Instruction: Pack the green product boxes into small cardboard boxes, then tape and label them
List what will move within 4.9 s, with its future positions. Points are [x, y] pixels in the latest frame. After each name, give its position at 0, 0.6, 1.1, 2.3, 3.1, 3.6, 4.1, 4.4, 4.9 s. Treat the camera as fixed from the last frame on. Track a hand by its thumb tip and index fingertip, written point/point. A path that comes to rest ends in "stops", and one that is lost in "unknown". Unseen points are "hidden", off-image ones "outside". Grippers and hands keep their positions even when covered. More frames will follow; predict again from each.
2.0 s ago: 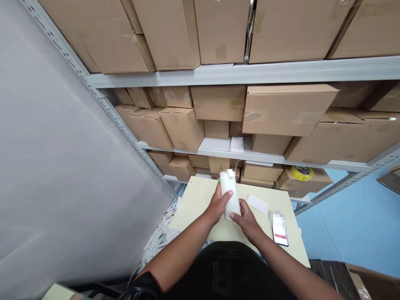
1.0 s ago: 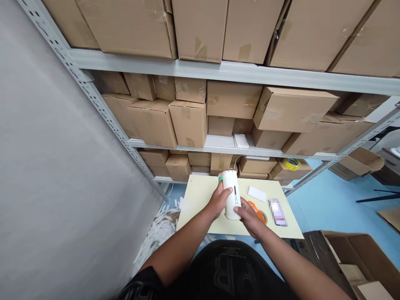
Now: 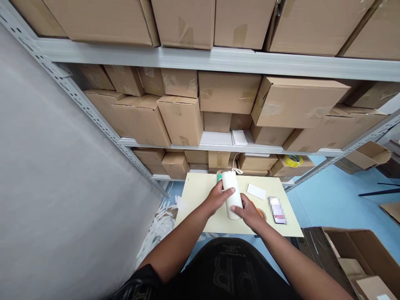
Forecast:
white bottle with metal lid: [232, 194] [229, 190] [230, 190] [260, 197] [257, 166] [229, 180] [227, 189] [227, 191] [228, 193]
green product box with white top: [219, 178] [219, 178] [219, 178] [222, 185] [226, 181] [220, 194] [221, 194] [223, 194] [226, 194]
left hand: [235, 189]/[233, 184] [235, 192]/[230, 182] [234, 203]/[230, 185] [225, 185]/[218, 183] [226, 190]/[221, 178] [221, 202]/[218, 189] [226, 202]/[219, 187] [225, 200]/[224, 186] [226, 202]/[223, 188]
right hand: [231, 206]/[232, 200] [231, 201]/[232, 194] [235, 192]/[236, 177] [261, 193]/[267, 187] [263, 161]/[265, 157] [229, 177]/[235, 170] [224, 192]/[228, 181] [225, 195]/[225, 184] [230, 196]/[230, 185]

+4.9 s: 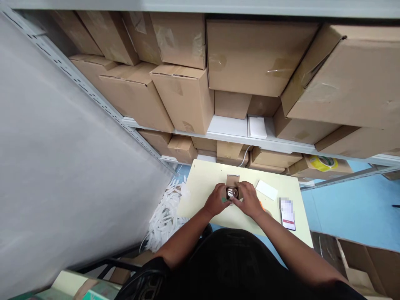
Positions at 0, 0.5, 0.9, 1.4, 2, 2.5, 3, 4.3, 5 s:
green product box with white top: [229, 194] [233, 195] [231, 195] [231, 194] [231, 196] [220, 184] [200, 162] [204, 164] [204, 164]
left hand: [229, 201]/[228, 186] [227, 204]/[232, 196] [230, 187]/[232, 182] [228, 200]/[231, 199] [224, 208]/[222, 192] [219, 192]/[216, 180] [195, 168]/[196, 159] [198, 204]/[195, 198] outside
right hand: [234, 197]/[236, 184] [238, 204]/[235, 192] [236, 202]/[234, 195] [238, 200]/[235, 196] [240, 207]/[235, 195] [225, 192]/[221, 182] [199, 171]/[200, 164] [231, 192]/[229, 186] [188, 275]/[187, 260]

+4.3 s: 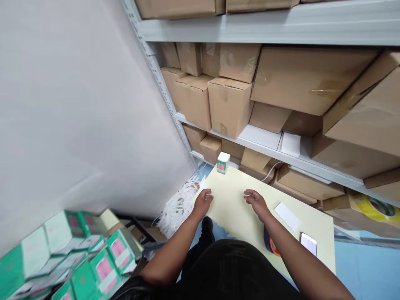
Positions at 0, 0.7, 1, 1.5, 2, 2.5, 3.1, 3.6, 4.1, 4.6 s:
left hand: [212, 197]/[211, 192] outside/[147, 289] outside outside outside outside unknown
right hand: [245, 197]/[245, 192] [189, 249]/[191, 237] outside/[138, 292] outside outside outside outside outside outside outside

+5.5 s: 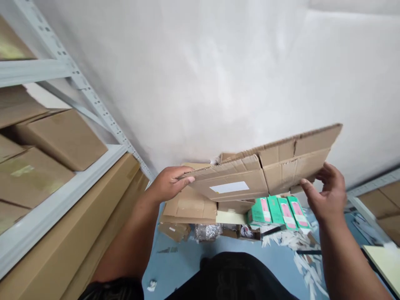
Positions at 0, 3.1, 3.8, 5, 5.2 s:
small cardboard box with white label: [256, 171] outside outside outside outside
left hand: [194, 179]/[195, 178] outside outside outside outside
right hand: [301, 181]/[321, 164] outside outside outside outside

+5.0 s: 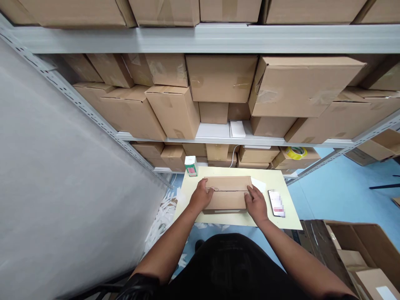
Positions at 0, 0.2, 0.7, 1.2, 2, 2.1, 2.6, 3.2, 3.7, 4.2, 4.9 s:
small cardboard box with white label: [227, 194] [227, 194] [229, 193] [231, 194] [228, 200] [228, 201] [220, 208] [222, 202] [226, 199] [228, 201] [236, 206]
orange and blue tape dispenser: hidden hidden [257, 208] [254, 202] [245, 193] [234, 193] [221, 193] [227, 189] [225, 188] [227, 187] [230, 190]
left hand: [212, 188]/[208, 180] [212, 187]/[208, 178] [213, 186]/[210, 176] [212, 188]/[214, 182] [219, 193]/[221, 195] [219, 192]/[221, 194] [208, 183]/[210, 190] [195, 185]/[196, 188] [203, 188]/[205, 190] [215, 197]/[213, 182] [211, 202]/[213, 187]
right hand: [246, 193]/[246, 186] [247, 194]/[246, 188] [261, 212]/[261, 207] [253, 209]/[253, 208] [252, 188]/[258, 199] [239, 188]/[248, 198] [224, 187]/[236, 195] [224, 183]/[237, 190] [221, 182]/[233, 188] [222, 182]/[234, 188] [225, 184]/[238, 189]

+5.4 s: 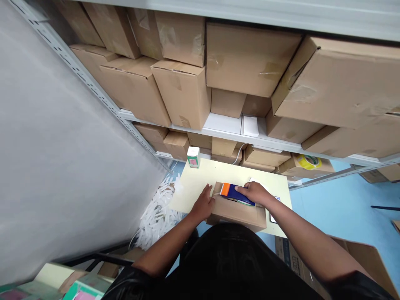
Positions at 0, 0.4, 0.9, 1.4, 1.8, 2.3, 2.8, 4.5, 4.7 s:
small cardboard box with white label: [238, 209] [242, 212] [242, 215] [242, 214] [237, 213] [243, 217] [248, 215] stops
orange and blue tape dispenser: [237, 194] [245, 196] [242, 200] [243, 201] [243, 205] [247, 212] [272, 219] hidden [294, 243]
left hand: [213, 198]/[212, 186] [221, 202]/[217, 189] [222, 225]/[221, 197] [228, 214]/[229, 192] [227, 210]/[228, 191] [228, 210]/[232, 194] stops
right hand: [234, 187]/[245, 196] [243, 189]/[252, 198] [240, 195]/[250, 202] [242, 196]/[251, 205] [241, 199]/[251, 210] [248, 209]/[257, 219] [273, 214]/[284, 225] unknown

